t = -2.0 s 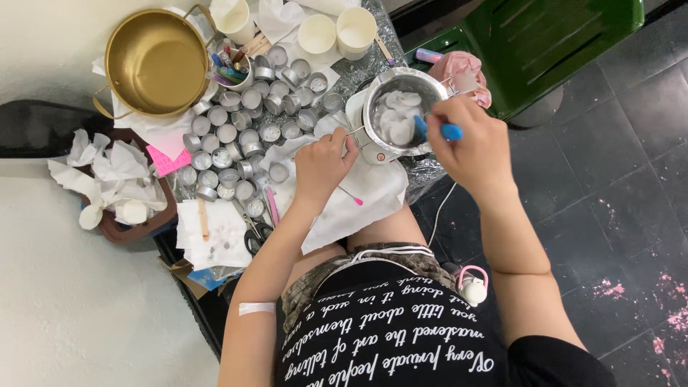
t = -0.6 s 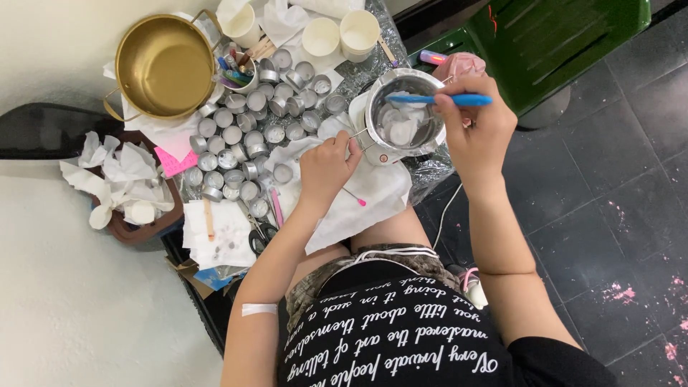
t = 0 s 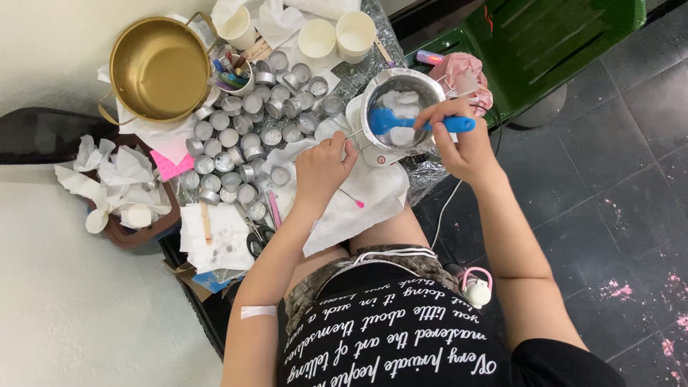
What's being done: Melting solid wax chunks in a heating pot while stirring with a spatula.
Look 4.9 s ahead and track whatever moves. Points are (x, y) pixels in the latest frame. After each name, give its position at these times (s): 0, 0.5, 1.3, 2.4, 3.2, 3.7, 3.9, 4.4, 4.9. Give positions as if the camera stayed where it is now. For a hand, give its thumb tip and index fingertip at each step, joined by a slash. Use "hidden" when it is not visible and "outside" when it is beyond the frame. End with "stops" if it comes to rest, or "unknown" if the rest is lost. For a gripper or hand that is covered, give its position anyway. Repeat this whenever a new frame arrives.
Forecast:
blue silicone spatula: (421, 123) (482, 89) (436, 99) (487, 104) (436, 90) (450, 110) (427, 113) (405, 66) (449, 85)
right hand: (437, 121)/(438, 116) (510, 74)/(514, 76) (448, 88)/(460, 67) (500, 94)/(517, 93) (437, 68)/(447, 68) (442, 86)/(449, 80) (414, 89)/(430, 92) (394, 45)/(403, 47) (467, 70)/(460, 60)

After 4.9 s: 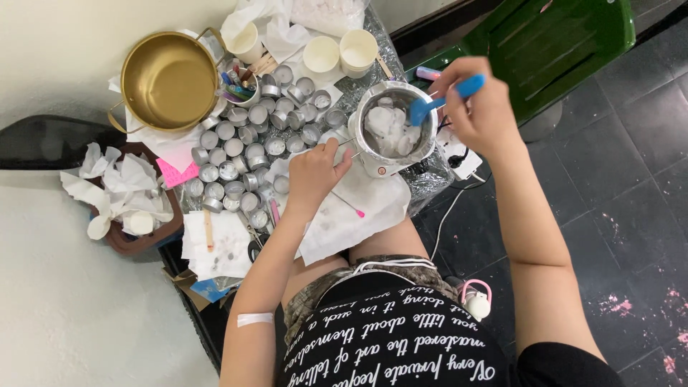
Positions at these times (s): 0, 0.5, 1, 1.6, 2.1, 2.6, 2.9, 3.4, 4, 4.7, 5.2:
blue silicone spatula: (446, 99) (409, 92) (427, 108) (424, 139) (393, 84) (419, 76) (398, 98) (409, 81) (443, 85) (424, 69) (443, 115)
left hand: (346, 148)/(330, 154) (354, 153)/(332, 154) (358, 155)/(334, 154) stops
right hand: (464, 85)/(457, 75) (405, 68)/(424, 61) (426, 104)/(441, 90) (425, 115)/(438, 110) (383, 55)/(383, 69) (427, 75)/(429, 56) (397, 102)/(399, 89) (409, 82)/(415, 67) (437, 67)/(449, 57) (424, 66)/(445, 41) (433, 104)/(450, 100)

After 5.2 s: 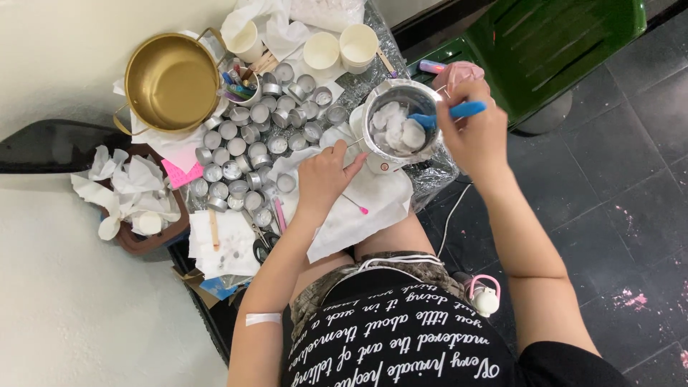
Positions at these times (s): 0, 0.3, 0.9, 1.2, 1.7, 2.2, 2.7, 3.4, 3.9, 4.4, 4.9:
blue silicone spatula: (447, 114) (412, 130) (419, 69) (430, 134) (412, 61) (386, 94) (436, 129) (458, 92) (455, 96) (474, 114) (443, 100)
right hand: (438, 102)/(455, 99) (396, 119)/(405, 103) (414, 65)/(432, 34) (410, 122)/(419, 117) (404, 67)/(406, 61) (368, 101)/(374, 94) (421, 128)/(425, 120) (469, 80)/(476, 70) (465, 80)/(458, 85) (482, 104)/(478, 106) (447, 97)/(444, 99)

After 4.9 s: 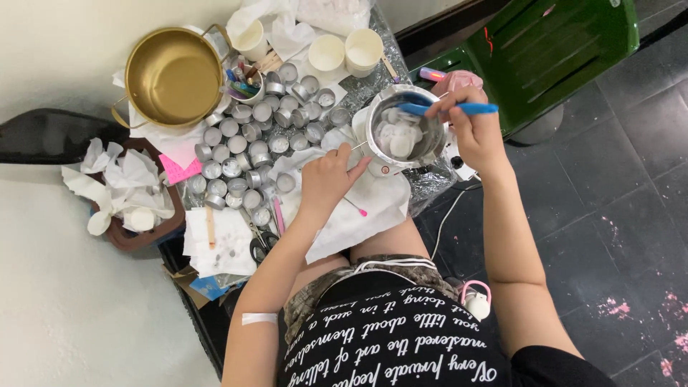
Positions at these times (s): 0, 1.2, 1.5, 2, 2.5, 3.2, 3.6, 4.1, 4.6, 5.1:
blue silicone spatula: (447, 109) (477, 117) (472, 117) (456, 110) (441, 122) (427, 119) (472, 125) (483, 105) (448, 98) (426, 131)
left hand: (369, 158)/(343, 160) (368, 157)/(342, 159) (369, 158)/(342, 160) (370, 156)/(342, 159) (369, 156)/(342, 158) (376, 182)/(362, 171) (379, 183)/(366, 155) stops
right hand: (451, 106)/(448, 107) (491, 103)/(482, 104) (477, 104)/(470, 107) (460, 99)/(455, 103) (462, 110)/(443, 123) (433, 107)/(428, 113) (485, 113)/(480, 119) (500, 83)/(492, 94) (457, 80)/(453, 89) (413, 129)/(416, 129)

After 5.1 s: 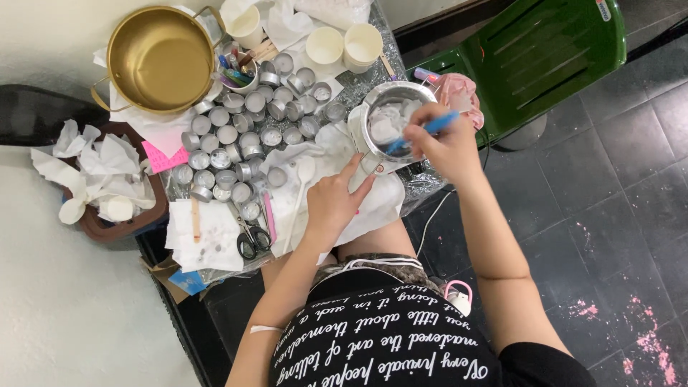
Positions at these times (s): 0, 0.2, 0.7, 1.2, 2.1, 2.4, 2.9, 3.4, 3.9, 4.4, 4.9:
blue silicone spatula: (424, 131) (411, 92) (472, 95) (467, 102) (464, 126) (472, 130) (483, 136) (464, 114) (448, 105) (458, 106) (457, 102)
right hand: (410, 129)/(413, 129) (406, 89)/(407, 82) (480, 80)/(475, 86) (492, 82)/(476, 90) (483, 105)/(473, 120) (501, 108)/(491, 118) (502, 122)/(498, 125) (478, 105)/(476, 108) (466, 99)/(465, 101) (473, 105)/(483, 97) (474, 98)/(484, 91)

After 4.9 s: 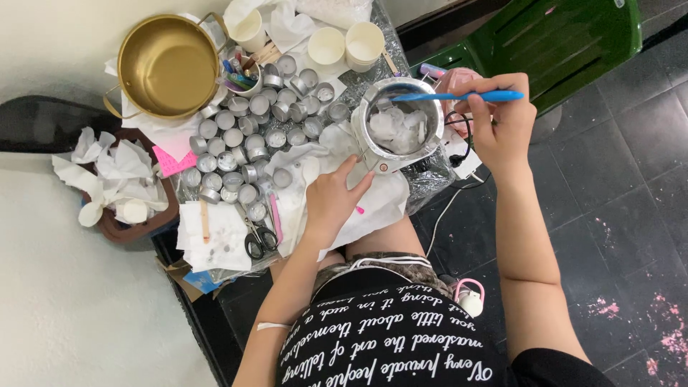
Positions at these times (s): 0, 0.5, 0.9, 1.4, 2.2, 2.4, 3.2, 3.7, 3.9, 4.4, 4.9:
blue silicone spatula: (457, 97) (449, 101) (432, 109) (453, 113) (492, 113) (489, 115) (440, 126) (429, 122) (461, 111) (426, 120) (434, 84)
right hand: (474, 92)/(484, 85) (460, 96)/(471, 90) (443, 107)/(442, 104) (466, 95)/(473, 100) (515, 103)/(528, 103) (513, 104)/(525, 102) (450, 117)/(462, 108) (429, 113)/(445, 108) (479, 97)/(491, 92) (433, 119)/(433, 106) (438, 62)/(449, 57)

